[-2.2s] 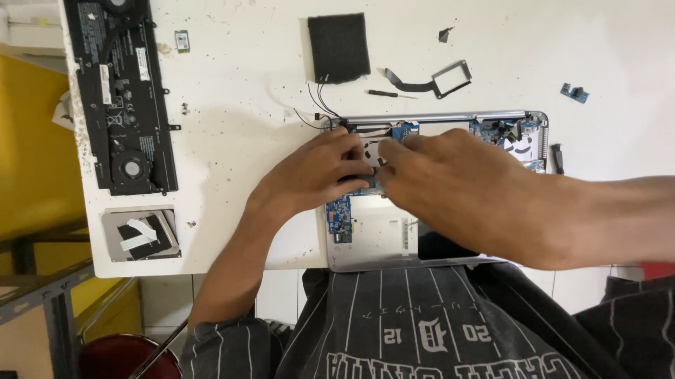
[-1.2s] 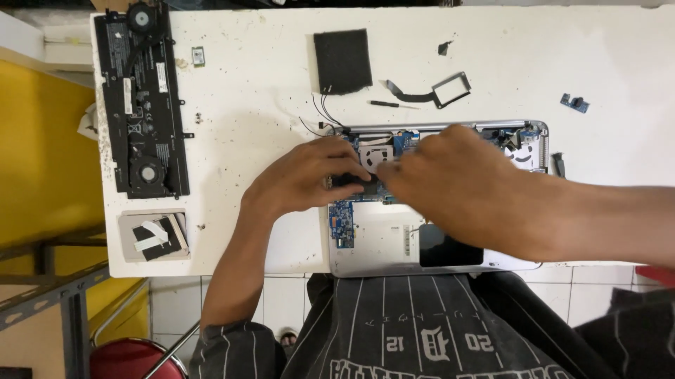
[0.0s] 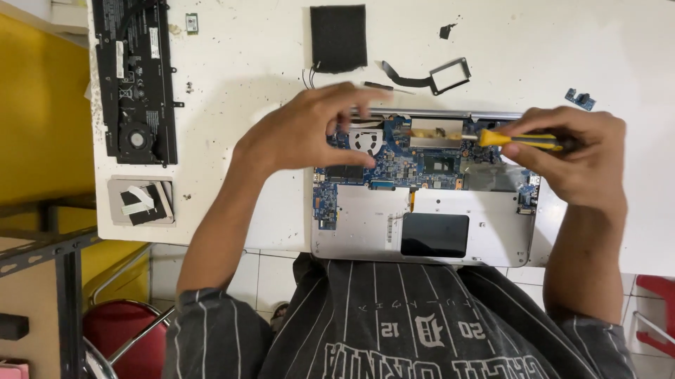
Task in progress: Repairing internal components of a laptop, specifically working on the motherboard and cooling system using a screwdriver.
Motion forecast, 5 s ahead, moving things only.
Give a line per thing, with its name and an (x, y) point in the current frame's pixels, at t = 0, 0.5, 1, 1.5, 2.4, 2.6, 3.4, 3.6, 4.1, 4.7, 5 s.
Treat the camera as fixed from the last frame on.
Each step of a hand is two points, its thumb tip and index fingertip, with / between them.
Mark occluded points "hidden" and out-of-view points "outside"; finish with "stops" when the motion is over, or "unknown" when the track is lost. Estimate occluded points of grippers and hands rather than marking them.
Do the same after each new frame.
yellow and black screwdriver: (496, 138) (451, 115) (456, 116) (449, 121) (443, 124) (442, 127) (444, 129) (443, 129) (451, 136) (487, 113) (485, 113)
left hand: (368, 166)/(388, 101) (396, 129)/(397, 109) (405, 127)/(413, 108) (395, 122)/(403, 110) (392, 124)/(402, 114) (393, 127)/(393, 121) (394, 128)/(398, 124) (395, 126)/(395, 123) (386, 101)/(393, 106) (381, 87)/(394, 86) (380, 87)/(394, 83)
right hand: (503, 152)/(508, 134) (471, 122)/(483, 101) (472, 129)/(488, 118) (464, 132)/(479, 122) (459, 136)/(475, 123) (459, 138)/(475, 125) (461, 142)/(477, 132) (461, 143)/(479, 131) (472, 149)/(493, 139) (507, 130)/(532, 121) (502, 130)/(527, 123)

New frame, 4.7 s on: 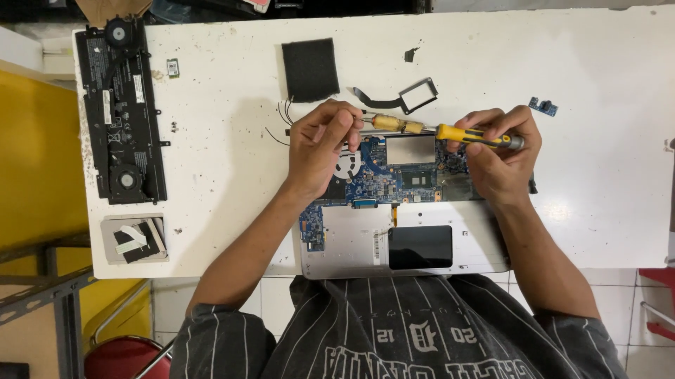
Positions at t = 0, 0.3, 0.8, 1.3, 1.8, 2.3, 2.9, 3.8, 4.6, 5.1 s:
yellow and black screwdriver: (447, 133) (445, 132) (439, 132) (425, 140) (428, 149) (430, 168) (544, 135) (446, 149) (427, 156) (383, 146)
left hand: (346, 117)/(359, 115) (346, 116)/(359, 111) (343, 117)/(356, 112) (340, 123)/(349, 117) (347, 144)/(357, 139) (371, 174)/(377, 168) (418, 173)/(431, 156) (345, 133)/(348, 131) (343, 140)/(342, 136) (334, 146)/(334, 143)
right hand: (469, 145)/(491, 136) (465, 146)/(487, 137) (459, 147)/(484, 137) (439, 155)/(461, 145) (452, 147)/(451, 138) (448, 151)/(431, 160) (550, 157)/(547, 141) (457, 159)/(459, 142) (436, 155)/(442, 144) (379, 146)/(386, 136)

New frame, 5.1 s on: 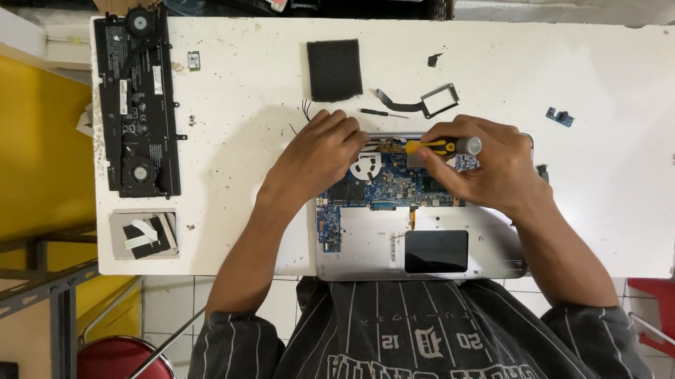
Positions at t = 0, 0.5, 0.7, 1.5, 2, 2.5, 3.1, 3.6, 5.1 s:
yellow and black screwdriver: (420, 147) (453, 141) (481, 145) (497, 146) (509, 146) (505, 144) (490, 147) (486, 138) (579, 193)
left hand: (360, 146)/(360, 143) (372, 160)/(375, 135) (390, 169)/(393, 140) (404, 155)/(405, 146) (410, 168)/(403, 152) (409, 167)/(404, 159) (407, 169)/(394, 175) (417, 169)/(410, 164) (440, 214)/(468, 148)
right hand: (416, 147)/(423, 138) (465, 142)/(472, 126) (503, 139)/(505, 127) (523, 144)/(521, 135) (544, 144)/(530, 133) (541, 145)/(525, 128) (512, 146)/(498, 132) (508, 128)/(483, 126) (613, 199)/(585, 189)

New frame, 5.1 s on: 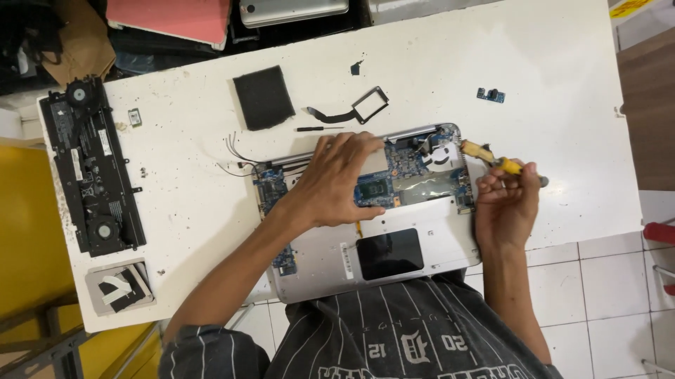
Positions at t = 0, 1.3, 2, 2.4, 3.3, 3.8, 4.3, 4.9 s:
yellow and black screwdriver: (506, 165) (548, 102) (549, 141) (552, 175) (539, 155) (532, 121) (512, 110) (504, 109)
left hand: (379, 213)/(386, 146) (417, 139)/(451, 132) (474, 171)/(453, 135) (479, 194)/(460, 143) (479, 179)/(458, 137) (449, 148)/(448, 140) (421, 159)/(447, 135) (422, 155)/(446, 133)
right hand: (536, 165)/(512, 160) (577, 89)/(556, 90) (576, 132)/(560, 123) (565, 175)/(566, 154) (550, 158)/(554, 132) (549, 115)/(543, 106) (521, 108)/(523, 91) (509, 110)/(514, 91)

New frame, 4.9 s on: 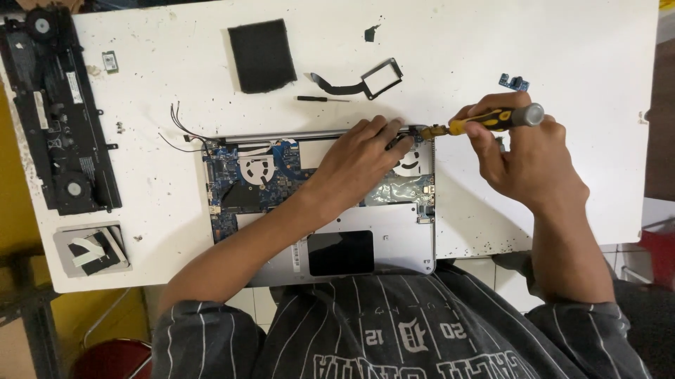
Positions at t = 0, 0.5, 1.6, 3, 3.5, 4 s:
yellow and black screwdriver: (464, 125) (472, 125) (440, 128) (421, 135) (422, 135) (428, 136)
left hand: (379, 157)/(407, 137) (382, 158)/(407, 138) (381, 160)/(401, 143) (367, 158)/(401, 141) (370, 164)/(402, 142) (366, 145)/(379, 132)
right hand: (467, 128)/(480, 104) (439, 128)/(482, 118) (449, 137)/(465, 117) (485, 128)/(467, 141) (489, 116)/(475, 135) (446, 146)/(454, 125)

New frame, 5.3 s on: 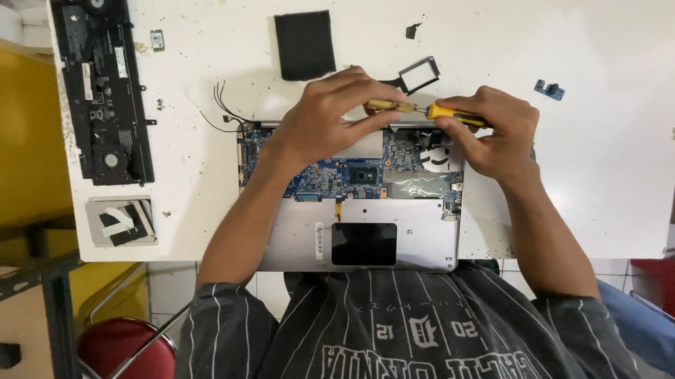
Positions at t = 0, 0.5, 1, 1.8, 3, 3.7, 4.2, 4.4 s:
yellow and black screwdriver: (437, 112) (439, 121) (435, 118) (434, 127) (482, 114) (462, 105) (466, 97) (468, 95)
left hand: (397, 121)/(404, 97) (395, 125)/(409, 102) (383, 111)/(389, 115) (393, 111)/(395, 115) (384, 102)/(371, 77) (363, 109)/(370, 107) (349, 118)/(362, 120) (333, 115)/(357, 112)
right hand: (440, 119)/(441, 104) (442, 126)/(445, 111) (439, 121)/(440, 110) (436, 138)/(441, 119) (482, 120)/(493, 106) (460, 106)/(472, 97) (471, 101)/(481, 92) (471, 101)/(479, 90)

